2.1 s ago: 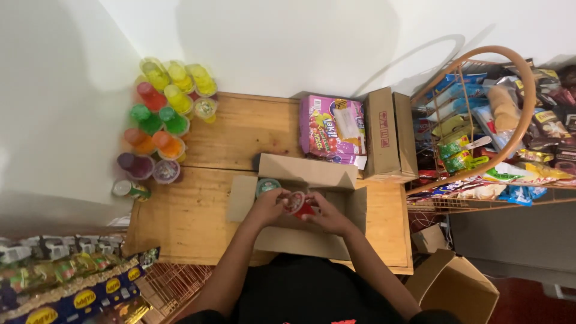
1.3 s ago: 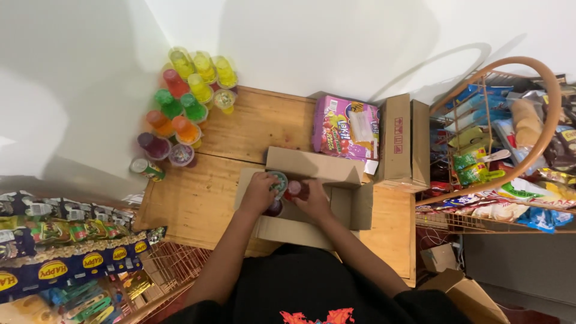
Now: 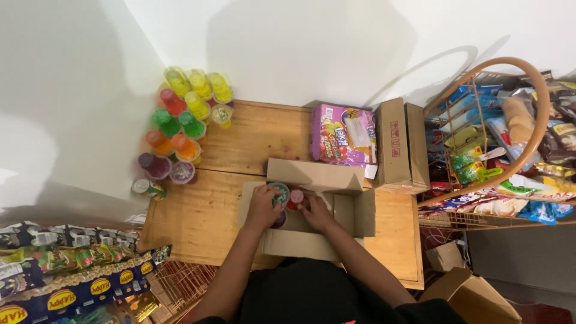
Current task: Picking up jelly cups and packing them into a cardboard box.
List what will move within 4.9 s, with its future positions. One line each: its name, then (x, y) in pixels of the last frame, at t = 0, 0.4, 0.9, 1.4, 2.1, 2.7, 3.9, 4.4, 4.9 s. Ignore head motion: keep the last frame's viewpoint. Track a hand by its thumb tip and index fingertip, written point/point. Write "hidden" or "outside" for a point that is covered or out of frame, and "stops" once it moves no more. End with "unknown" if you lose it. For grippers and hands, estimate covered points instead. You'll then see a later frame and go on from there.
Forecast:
yellow jelly cup: (222, 115) (222, 115) (222, 115) (222, 115) (223, 125) (295, 179) (289, 216) stops
green jelly cup: (278, 194) (277, 193) (268, 185) stops
left hand: (279, 203)/(279, 193) (277, 197)/(276, 187) (231, 153)/(227, 147) (233, 132)/(227, 134) (220, 127)/(221, 128) (283, 170)/(293, 173) (273, 212)/(280, 194) (272, 211)/(278, 195) (270, 203)/(272, 190)
right hand: (299, 207)/(304, 194) (304, 207)/(309, 198) (273, 160)/(270, 160) (234, 117)/(238, 115) (231, 111)/(227, 117) (304, 174)/(301, 175) (295, 213)/(293, 212) (292, 218)/(291, 217) (301, 216)/(306, 208)

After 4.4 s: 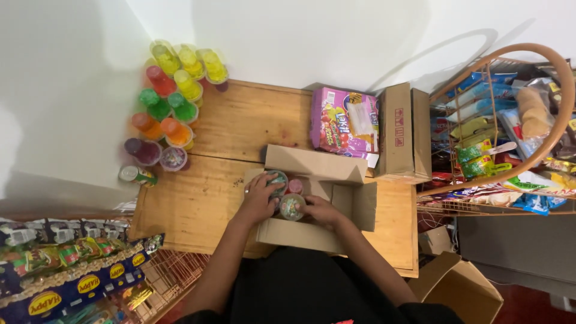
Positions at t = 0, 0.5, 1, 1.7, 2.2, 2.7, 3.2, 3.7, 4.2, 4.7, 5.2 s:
yellow jelly cup: (213, 67) (213, 67) (213, 67) (213, 67) (207, 69) (271, 106) (330, 168) (325, 190) (326, 182) (317, 187) (320, 193)
left hand: (276, 201)/(282, 185) (274, 193)/(276, 180) (232, 149)/(230, 140) (208, 76)/(209, 70) (214, 77)/(214, 71) (258, 97)/(259, 90) (328, 170)/(328, 156) (321, 175)/(319, 168) (317, 182)/(309, 192) (299, 176)/(296, 186) (291, 203)/(291, 183)
right hand: (296, 207)/(293, 205) (304, 205)/(308, 196) (285, 164)/(281, 159) (228, 61)/(227, 69) (216, 47)/(212, 62) (275, 107)/(275, 92) (353, 158)/(328, 154) (338, 176)/(323, 169) (347, 167)/(326, 161) (328, 187)/(317, 173) (319, 201)/(327, 184)

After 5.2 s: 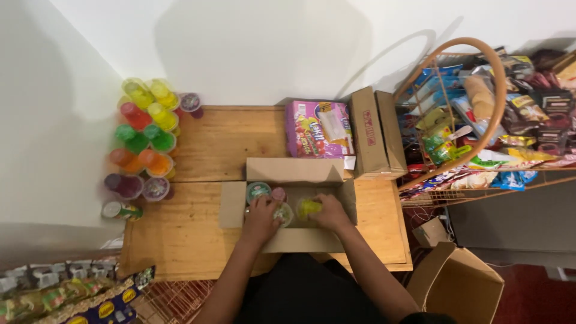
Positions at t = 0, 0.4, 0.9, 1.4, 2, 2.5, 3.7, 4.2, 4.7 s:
yellow jelly cup: (309, 209) (303, 213) (298, 214) stops
purple jelly cup: (191, 104) (191, 104) (191, 104) (191, 104) (191, 104) (191, 104) (191, 104) (179, 91) (198, 98)
left hand: (281, 222)/(278, 203) (270, 218)/(280, 202) (269, 217)/(280, 201) (283, 219)/(284, 204) (281, 221)/(281, 205) (275, 212)/(275, 200) (221, 140)/(216, 136) (201, 117)/(196, 111) (211, 114)/(206, 109)
right hand: (309, 217)/(314, 199) (299, 220)/(301, 203) (299, 224)/(297, 205) (298, 223)/(295, 206) (296, 224)/(294, 207) (299, 214)/(303, 194) (203, 99)/(212, 103) (194, 93)/(197, 95) (213, 99)/(214, 98)

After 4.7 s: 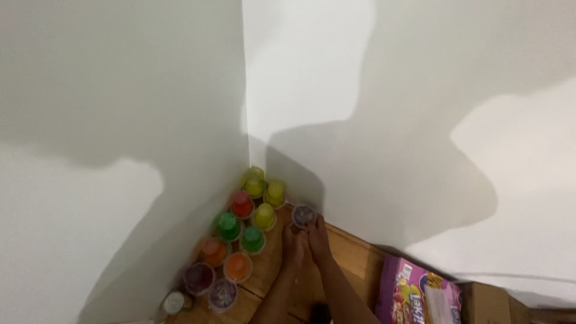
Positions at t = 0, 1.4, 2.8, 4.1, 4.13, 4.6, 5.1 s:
purple jelly cup: (303, 218) outside outside stops
left hand: (302, 230)/(298, 221) outside outside outside outside (215, 317)/(205, 306) (197, 288)/(192, 276)
right hand: (311, 217)/(310, 212) outside outside outside outside outside/(293, 316) (219, 282)/(231, 269)

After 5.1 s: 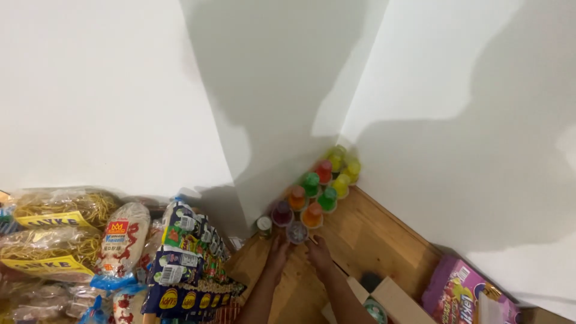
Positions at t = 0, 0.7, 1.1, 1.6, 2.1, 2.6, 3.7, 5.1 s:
purple jelly cup: (297, 233) (323, 279) outside outside outside outside outside hidden
left hand: (288, 238)/(282, 231) (317, 260)/(321, 263) outside outside outside outside outside (304, 221)/(304, 212)
right hand: (306, 239)/(314, 234) (325, 305)/(332, 279) outside outside outside outside outside (327, 217)/(319, 221)

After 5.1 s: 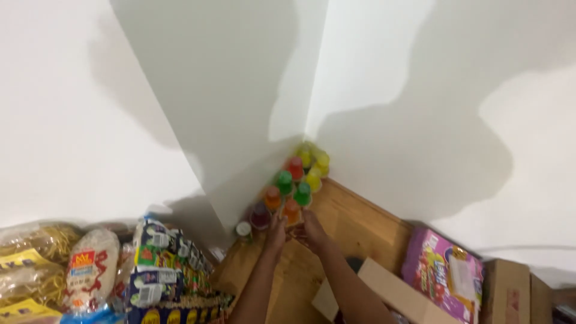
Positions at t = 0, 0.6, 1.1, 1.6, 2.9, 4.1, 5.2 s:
orange jelly cup: (291, 212) (323, 238) outside outside outside outside hidden
left hand: (284, 214)/(282, 205) (310, 228)/(313, 229) (422, 317)/(421, 314) outside outside (351, 281)/(345, 264) (292, 223)/(280, 218)
right hand: (306, 207)/(298, 212) (334, 238)/(333, 237) outside outside outside outside/(427, 321) (311, 213)/(314, 210)

